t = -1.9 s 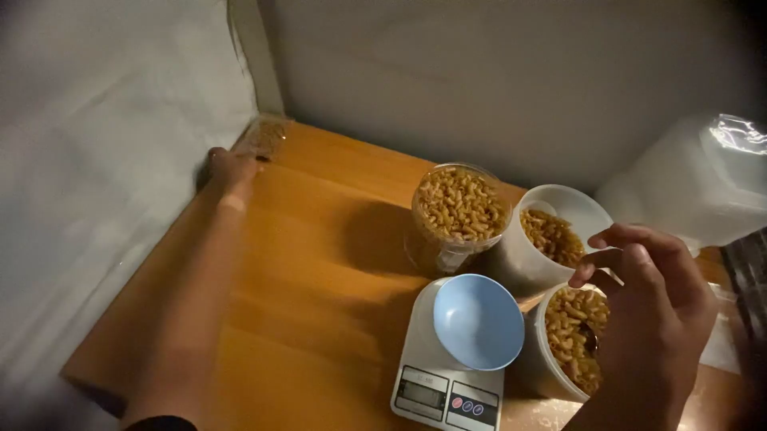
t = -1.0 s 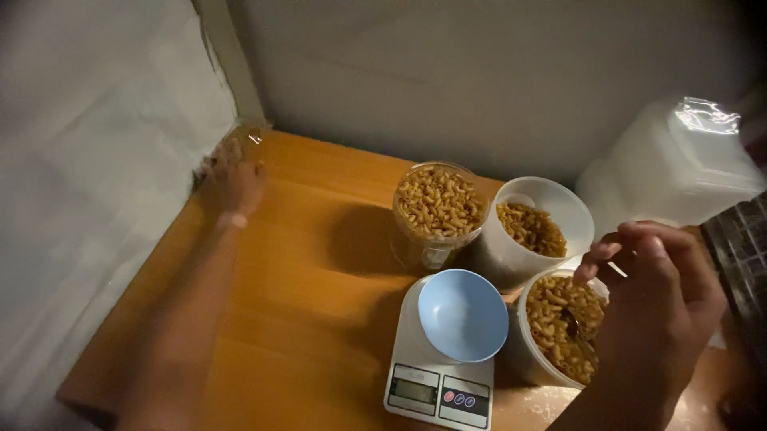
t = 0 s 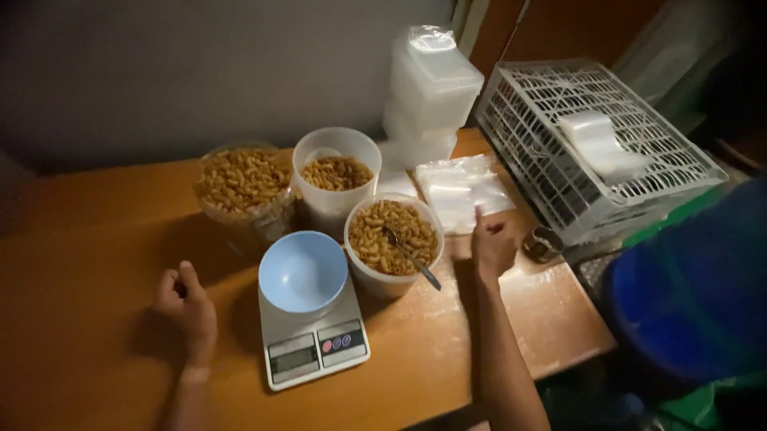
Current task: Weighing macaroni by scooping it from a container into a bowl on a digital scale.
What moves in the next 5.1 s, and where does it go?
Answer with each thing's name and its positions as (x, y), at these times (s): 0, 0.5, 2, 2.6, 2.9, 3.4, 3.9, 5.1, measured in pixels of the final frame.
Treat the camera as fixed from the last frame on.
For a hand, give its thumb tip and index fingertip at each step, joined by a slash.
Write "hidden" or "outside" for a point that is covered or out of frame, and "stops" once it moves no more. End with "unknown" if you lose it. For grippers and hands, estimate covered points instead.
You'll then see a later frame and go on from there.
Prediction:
metal spoon: (411, 257) (411, 257) (411, 257) (419, 191) (440, 195) (369, 361) (371, 360) (446, 186)
small empty clear plastic bag: hidden hidden hidden (199, 298) (184, 296) (179, 297) (179, 300) (196, 281)
left hand: (181, 263)/(190, 295) (170, 267)/(182, 300) (282, 325)/(228, 319) (131, 274)/(199, 249) (122, 272)/(191, 245) (113, 276)/(172, 252) (114, 278)/(170, 252) (129, 257)/(181, 240)
right hand: (475, 210)/(489, 228) (488, 218)/(482, 229) (416, 311)/(442, 301) (412, 159)/(409, 180) (446, 155)/(434, 175) (360, 370)/(340, 347) (356, 361)/(342, 344) (438, 153)/(428, 170)

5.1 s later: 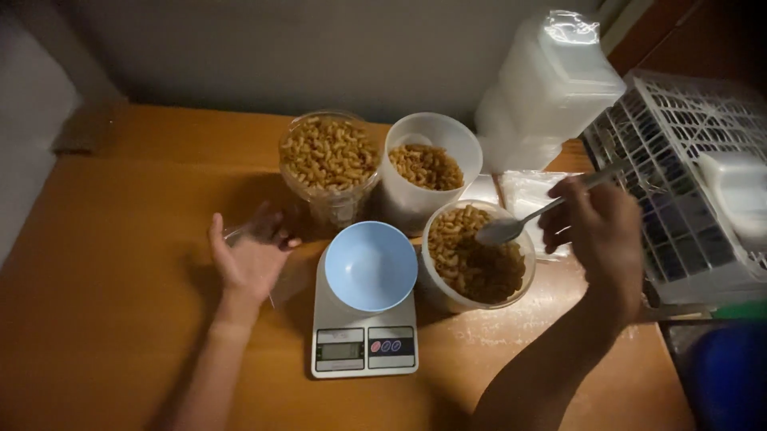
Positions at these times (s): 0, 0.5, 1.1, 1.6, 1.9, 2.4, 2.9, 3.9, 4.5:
metal spoon: (539, 212) (497, 213) (499, 211) (486, 210) (472, 203) (501, 198) (493, 209) (521, 215) (496, 210)
right hand: (568, 183)/(548, 199) (513, 188)/(502, 206) (519, 184)/(505, 201) (502, 181)/(490, 200) (488, 173)/(476, 193) (522, 172)/(507, 191) (512, 181)/(495, 200) (543, 188)/(528, 207) (514, 184)/(499, 203)

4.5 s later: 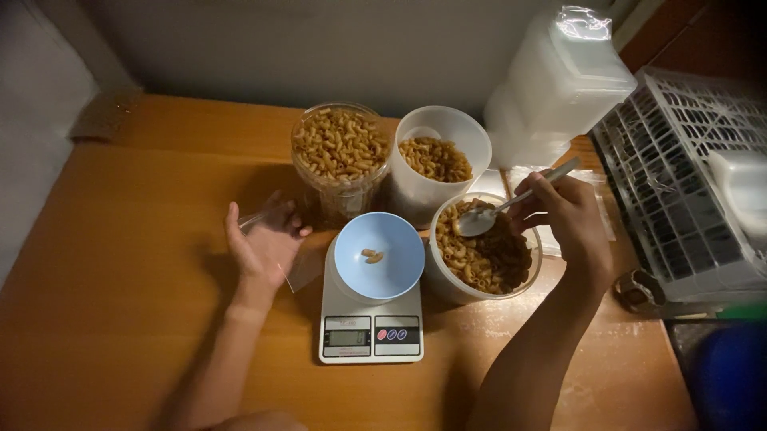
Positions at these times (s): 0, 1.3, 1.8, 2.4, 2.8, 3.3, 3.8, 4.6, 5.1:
metal spoon: (512, 201) (486, 197) (491, 197) (506, 198) (489, 199) (504, 193) (504, 195) (503, 192) (565, 214)
right hand: (531, 175)/(515, 194) (496, 171)/(484, 195) (500, 171)/(487, 194) (520, 164)/(505, 196) (500, 173)/(487, 199) (524, 159)/(507, 187) (522, 169)/(508, 191) (531, 162)/(511, 184) (593, 183)/(571, 207)

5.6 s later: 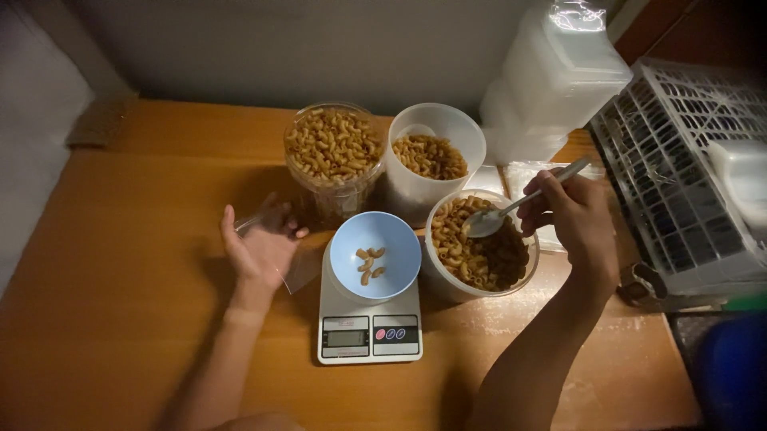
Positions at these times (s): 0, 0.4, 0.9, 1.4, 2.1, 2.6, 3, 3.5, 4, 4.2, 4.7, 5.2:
metal spoon: (518, 204) (511, 192) (504, 198) (495, 194) (484, 195) (480, 196) (489, 193) (483, 191) stops
right hand: (543, 176)/(525, 193) (535, 165)/(514, 185) (526, 168)/(509, 188) (517, 162)/(500, 183) (498, 164)/(482, 189) (491, 166)/(478, 192) (501, 162)/(486, 192) (494, 164)/(481, 191) (497, 159)/(479, 184) (494, 160)/(478, 187) (491, 164)/(479, 194) (490, 165)/(480, 197)

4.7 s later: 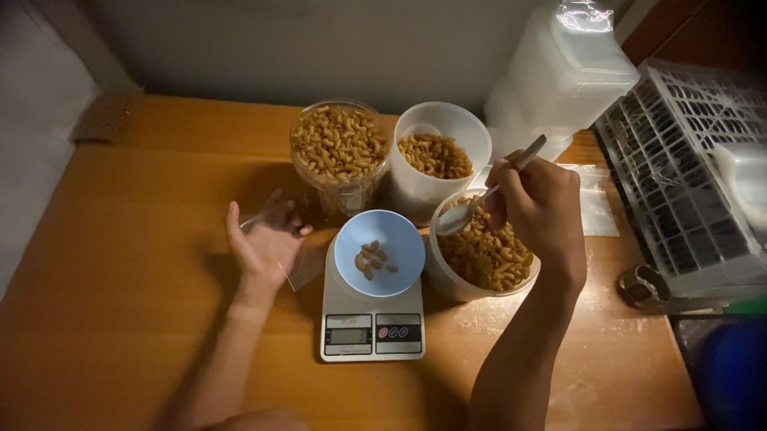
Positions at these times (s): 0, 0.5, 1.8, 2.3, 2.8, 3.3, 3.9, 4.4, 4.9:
metal spoon: (487, 194) (486, 194) (487, 197) (515, 190) (503, 195) (496, 198) (500, 196) (486, 197) (489, 194)
right hand: (498, 163)/(486, 193) (498, 164)/(487, 196) (498, 166)/(485, 195) (533, 159)/(515, 186) (519, 165)/(503, 190) (504, 167)/(492, 198) (512, 161)/(502, 195) (496, 166)/(487, 195) (510, 161)/(499, 190)

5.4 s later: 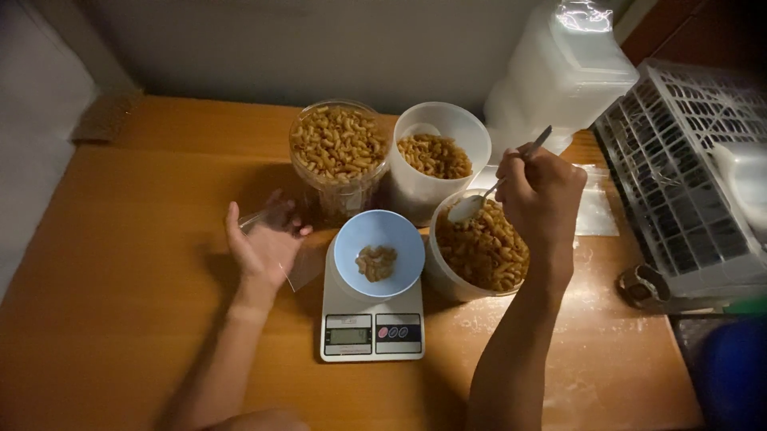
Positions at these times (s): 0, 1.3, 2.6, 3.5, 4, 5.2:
right hand: (512, 148)/(493, 175) (510, 159)/(497, 187) (521, 152)/(508, 187) (502, 156)/(484, 184) stops

